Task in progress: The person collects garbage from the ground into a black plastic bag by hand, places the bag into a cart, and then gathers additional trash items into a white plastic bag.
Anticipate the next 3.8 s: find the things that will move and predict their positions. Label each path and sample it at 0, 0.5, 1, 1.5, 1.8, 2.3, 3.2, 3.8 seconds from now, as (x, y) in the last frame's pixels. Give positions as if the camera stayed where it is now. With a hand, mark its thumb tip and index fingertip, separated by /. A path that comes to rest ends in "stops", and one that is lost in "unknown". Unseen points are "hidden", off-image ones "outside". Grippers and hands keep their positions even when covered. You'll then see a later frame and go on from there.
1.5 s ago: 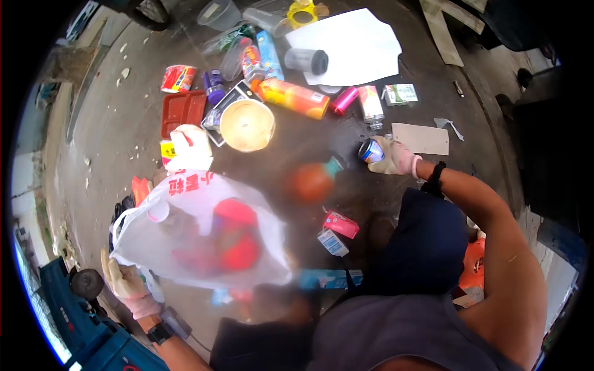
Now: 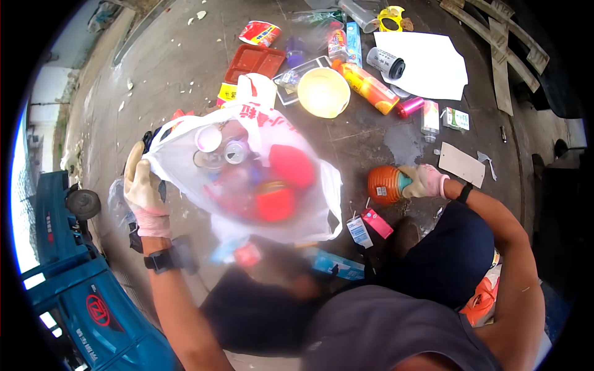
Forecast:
white plastic bag with red print: (252, 174) (238, 181) (230, 176) (229, 173) (216, 182) (230, 162) (238, 157) (231, 180)
round orange bottle with teal neck: (387, 185) (300, 155) (239, 199) (273, 191) stops
orange and yellow juice bottle: (368, 87) (368, 87) (368, 87) (368, 87) (368, 87) (368, 87) (363, 98) (236, 149)
left hand: (143, 161)/(142, 145) (143, 160)/(141, 142) (143, 161)/(142, 145) (136, 164)/(133, 148) (132, 158)/(130, 142) (291, 258)/(300, 216) (321, 269)/(333, 229) (322, 280)/(329, 243)
right hand: (409, 192)/(402, 170) (345, 145)/(327, 142) (255, 198)/(256, 179) (365, 223)/(351, 206) (319, 261)/(312, 251) (294, 260)/(295, 250) (361, 109)/(368, 104) (248, 161)/(252, 141)

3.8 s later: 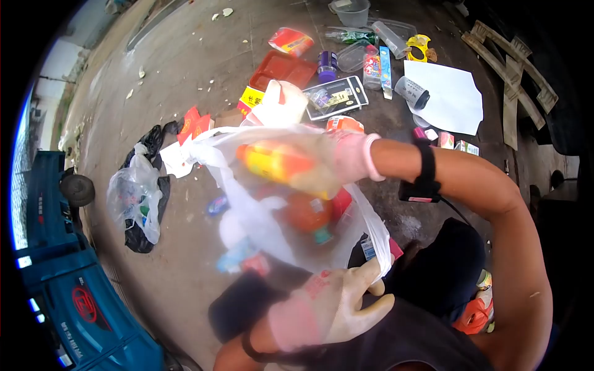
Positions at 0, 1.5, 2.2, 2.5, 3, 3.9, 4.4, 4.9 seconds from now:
white plastic bag with red print: (288, 199) (348, 170) (295, 191) (286, 202) (290, 197) (291, 177) (283, 208) (298, 187)
shiny pink bottle: (420, 134) (431, 162) (399, 141) (368, 156) (318, 180) stops
small clear bottle with pale label: (446, 141) (433, 145) (373, 120) (323, 114) hidden hidden hidden hidden
gray cup with black lid: (412, 93) (412, 93) (412, 93) (412, 93) (412, 93) (400, 111) (298, 169) (265, 193)
white paper sheet: (445, 96) (445, 96) (445, 96) (445, 96) (445, 96) (445, 96) (445, 96) (434, 127)
left hand: (379, 302)/(386, 268) (384, 292)/(386, 281) (377, 297)/(390, 259) (383, 297)/(383, 282) (360, 298)/(371, 267) (364, 289)/(372, 265) (366, 300)/(371, 277) (352, 301)/(352, 293)
right hand: (309, 182)/(305, 159) (440, 168)/(434, 146) (399, 153)/(391, 105) (310, 176)/(294, 171) (303, 161)/(277, 133) (399, 124)/(409, 104) (315, 174)/(274, 138) (403, 156)/(399, 124)

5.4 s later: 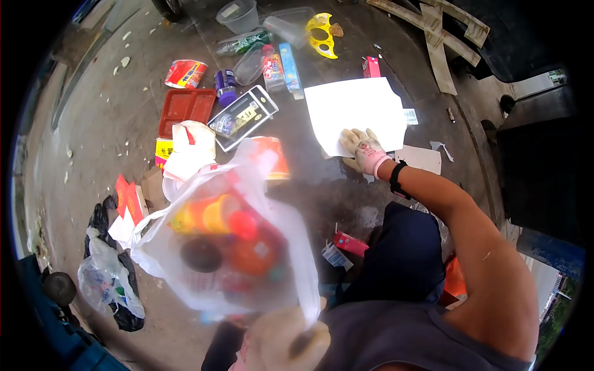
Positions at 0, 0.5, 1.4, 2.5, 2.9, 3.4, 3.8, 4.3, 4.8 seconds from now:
white plastic bag with red print: (227, 241) (230, 240) (235, 235) (215, 237) (211, 235) (191, 242) (202, 243) (193, 240) (214, 253)
white paper sheet: (355, 113) (422, 92) (454, 193) (457, 214) stops
left hand: (314, 337)/(317, 333) (317, 333)/(314, 327) (325, 332)/(326, 325) (318, 330)/(315, 304) (289, 318)/(295, 295) (240, 329)/(256, 324) (254, 324)/(255, 320) (211, 319)/(224, 318) (219, 340)/(232, 338)
right hand: (351, 154)/(348, 142) (451, 131)/(448, 120) (457, 221)/(456, 218) (390, 89)/(381, 80) (279, 163)/(272, 144) (527, 271)/(523, 272) (561, 219)/(553, 214) unknown

